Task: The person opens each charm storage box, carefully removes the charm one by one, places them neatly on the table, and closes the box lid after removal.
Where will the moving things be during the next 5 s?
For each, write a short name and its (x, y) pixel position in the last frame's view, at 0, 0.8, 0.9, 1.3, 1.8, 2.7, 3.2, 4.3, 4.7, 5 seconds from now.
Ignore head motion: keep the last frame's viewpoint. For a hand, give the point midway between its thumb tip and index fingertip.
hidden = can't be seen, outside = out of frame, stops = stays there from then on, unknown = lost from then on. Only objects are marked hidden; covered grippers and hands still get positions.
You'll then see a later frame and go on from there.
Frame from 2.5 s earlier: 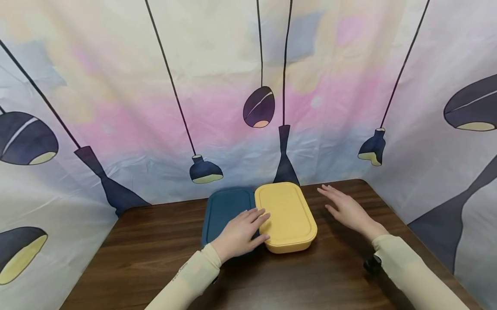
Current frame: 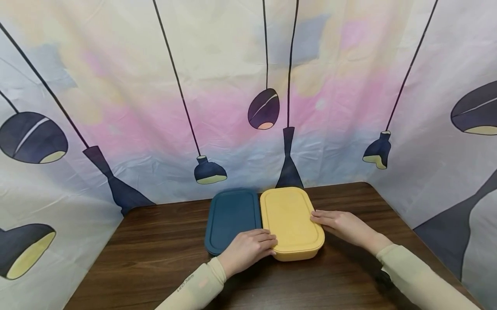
yellow box lid: (291, 220) (291, 217) (292, 216) (291, 213) (291, 209) (308, 189) (321, 186) (341, 182) (343, 185) (344, 188)
left hand: (271, 250) (270, 245) (271, 243) (269, 237) (267, 230) (279, 213) (287, 204) (302, 191) (304, 191) (305, 188)
right hand: (311, 224) (313, 221) (313, 220) (314, 216) (314, 210) (332, 189) (347, 185) (369, 177) (372, 176) (373, 176)

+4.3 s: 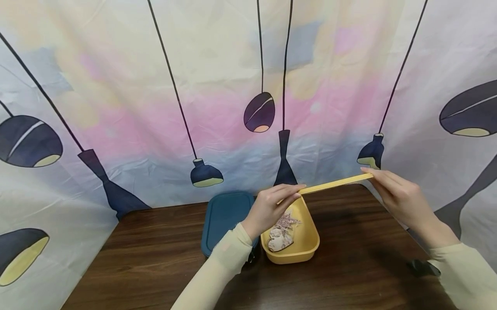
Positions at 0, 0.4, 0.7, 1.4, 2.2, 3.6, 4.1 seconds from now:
yellow box lid: (335, 183) (337, 186) (338, 189) (345, 200) (350, 199) (367, 208) (360, 214)
left hand: (297, 193) (300, 192) (300, 189) (301, 182) (310, 191) (341, 233) (337, 236)
right hand: (362, 178) (365, 177) (366, 177) (368, 176) (374, 172) (385, 184) (374, 190)

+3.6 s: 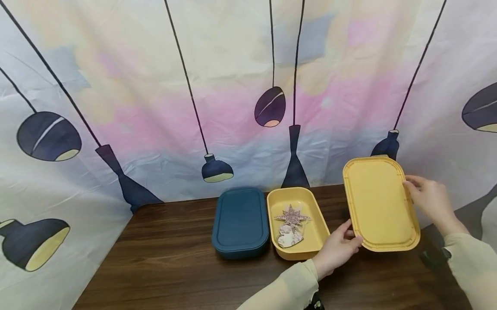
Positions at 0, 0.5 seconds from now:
right hand: (399, 180) (387, 187)

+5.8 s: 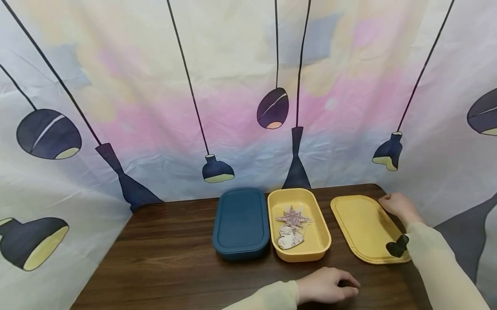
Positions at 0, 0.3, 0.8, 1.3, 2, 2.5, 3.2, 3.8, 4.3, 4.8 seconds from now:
left hand: (354, 290) (334, 289) (284, 255) (243, 229) (205, 211) (179, 207) (176, 206) (198, 216) (209, 222) (212, 226)

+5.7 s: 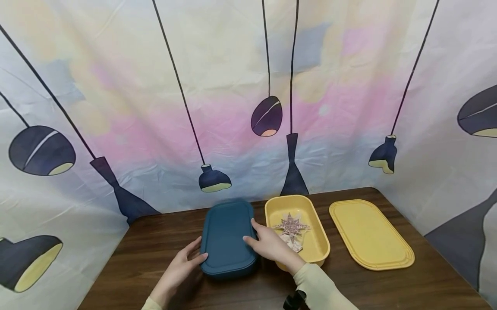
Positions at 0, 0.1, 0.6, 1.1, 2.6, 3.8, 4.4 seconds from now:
right hand: (242, 227) (241, 228) (241, 230) (240, 234) (240, 236) stops

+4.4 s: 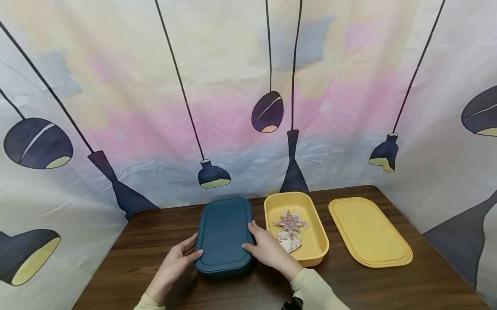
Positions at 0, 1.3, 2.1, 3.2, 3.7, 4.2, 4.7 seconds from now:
dark blue box lid: (224, 234) (225, 234) (224, 230) (221, 218) (218, 218) (218, 218) (214, 219)
left hand: (195, 242) (195, 241) (195, 239) (183, 228) (179, 226) (179, 226) (175, 224)
right hand: (238, 235) (239, 235) (238, 232) (243, 211) (241, 214) stops

